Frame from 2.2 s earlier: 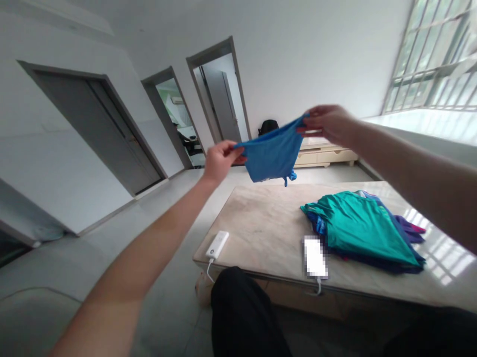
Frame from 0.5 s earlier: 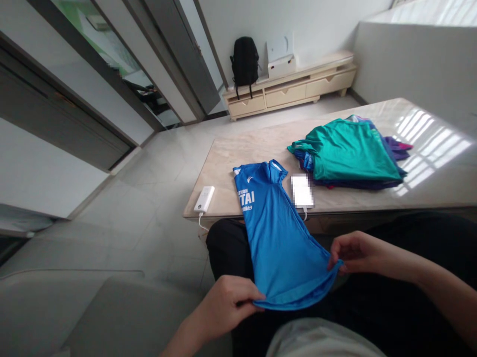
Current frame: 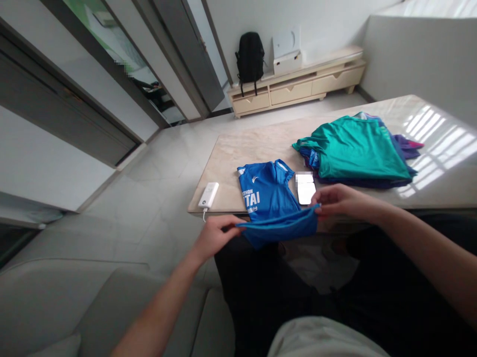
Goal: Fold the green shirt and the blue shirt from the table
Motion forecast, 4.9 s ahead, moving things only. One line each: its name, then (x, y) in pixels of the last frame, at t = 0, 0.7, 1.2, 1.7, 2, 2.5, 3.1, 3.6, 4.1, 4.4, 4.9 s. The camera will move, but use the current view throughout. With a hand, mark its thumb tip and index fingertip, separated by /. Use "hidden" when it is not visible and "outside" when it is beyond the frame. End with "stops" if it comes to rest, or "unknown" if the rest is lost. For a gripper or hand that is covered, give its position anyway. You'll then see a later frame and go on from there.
blue shirt with white lettering: (273, 205) (264, 183) (266, 186) (263, 183) (262, 183) (263, 191) (262, 197) (262, 186) (261, 186) stops
left hand: (244, 228)/(247, 226) (236, 161)/(235, 164) (237, 168)/(237, 166) (257, 216)/(258, 202) (251, 215)/(255, 203) (244, 223)/(250, 209) (236, 222)/(241, 219) (234, 179)/(236, 178) (238, 179)/(239, 174) (254, 185)/(249, 176) (250, 186)/(244, 176)
right hand: (316, 213)/(313, 209) (268, 150)/(270, 147) (269, 158)/(268, 155) (278, 214)/(268, 200) (279, 213)/(269, 200) (288, 210)/(281, 206) (293, 213)/(288, 211) (274, 169)/(275, 169) (271, 169)/(268, 166) (258, 185)/(256, 176) (263, 181)/(263, 173)

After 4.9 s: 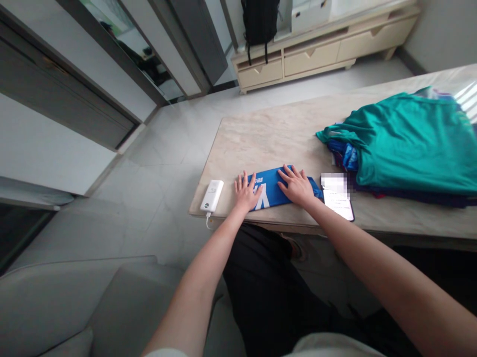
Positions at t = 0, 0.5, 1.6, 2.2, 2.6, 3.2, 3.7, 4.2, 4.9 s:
blue shirt with white lettering: (273, 187) (273, 188) (275, 189) (273, 199) (275, 203) (282, 205) (287, 215) (293, 218) (288, 212)
left hand: (262, 187)/(255, 173) (263, 189)/(257, 175) (247, 213)/(250, 208) (249, 229)/(251, 227) (258, 241)/(259, 240) (249, 226)/(258, 217) (260, 241)/(265, 234) (270, 250)/(273, 242) (268, 210)/(266, 207)
right hand: (279, 183)/(279, 171) (287, 188)/(286, 176) (293, 201)/(286, 188) (300, 209)/(287, 196) (266, 241)/(258, 231) (274, 237)/(270, 234) (302, 242)/(295, 238) (319, 242)/(310, 237) (308, 206)/(307, 208)

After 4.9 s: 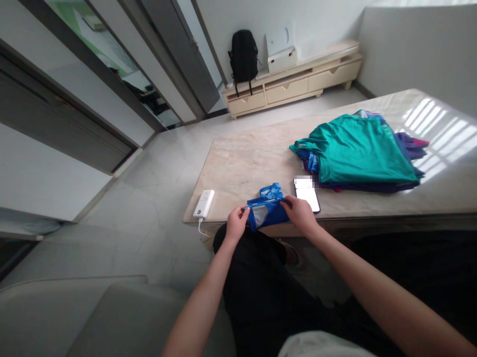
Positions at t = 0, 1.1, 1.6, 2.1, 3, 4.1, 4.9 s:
blue shirt with white lettering: (267, 209) (268, 197) (268, 198) (269, 199) (266, 201) (288, 252) (292, 302)
left hand: (249, 209)/(249, 208) (259, 201)/(257, 192) (259, 201)/(256, 192) (258, 201)/(254, 191) (267, 227)/(268, 198) (272, 256)/(288, 241) (295, 278)/(290, 289)
right hand: (282, 203)/(282, 205) (262, 201)/(262, 190) (262, 201)/(261, 190) (265, 209)/(261, 196) (308, 253)/(299, 248) (297, 258)/(296, 217) (313, 313)/(284, 286)

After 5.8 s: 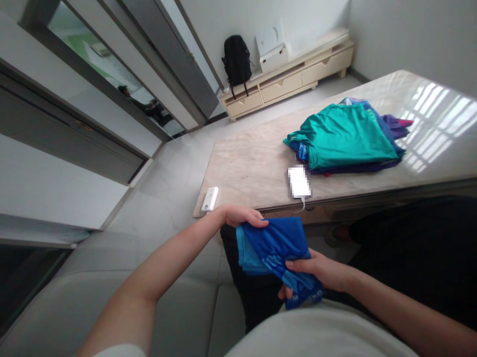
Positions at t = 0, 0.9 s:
blue shirt with white lettering: (277, 256) (343, 204)
left hand: (268, 226)/(269, 240) (241, 209)/(248, 202)
right hand: (287, 264)/(279, 269) (341, 196)/(335, 202)

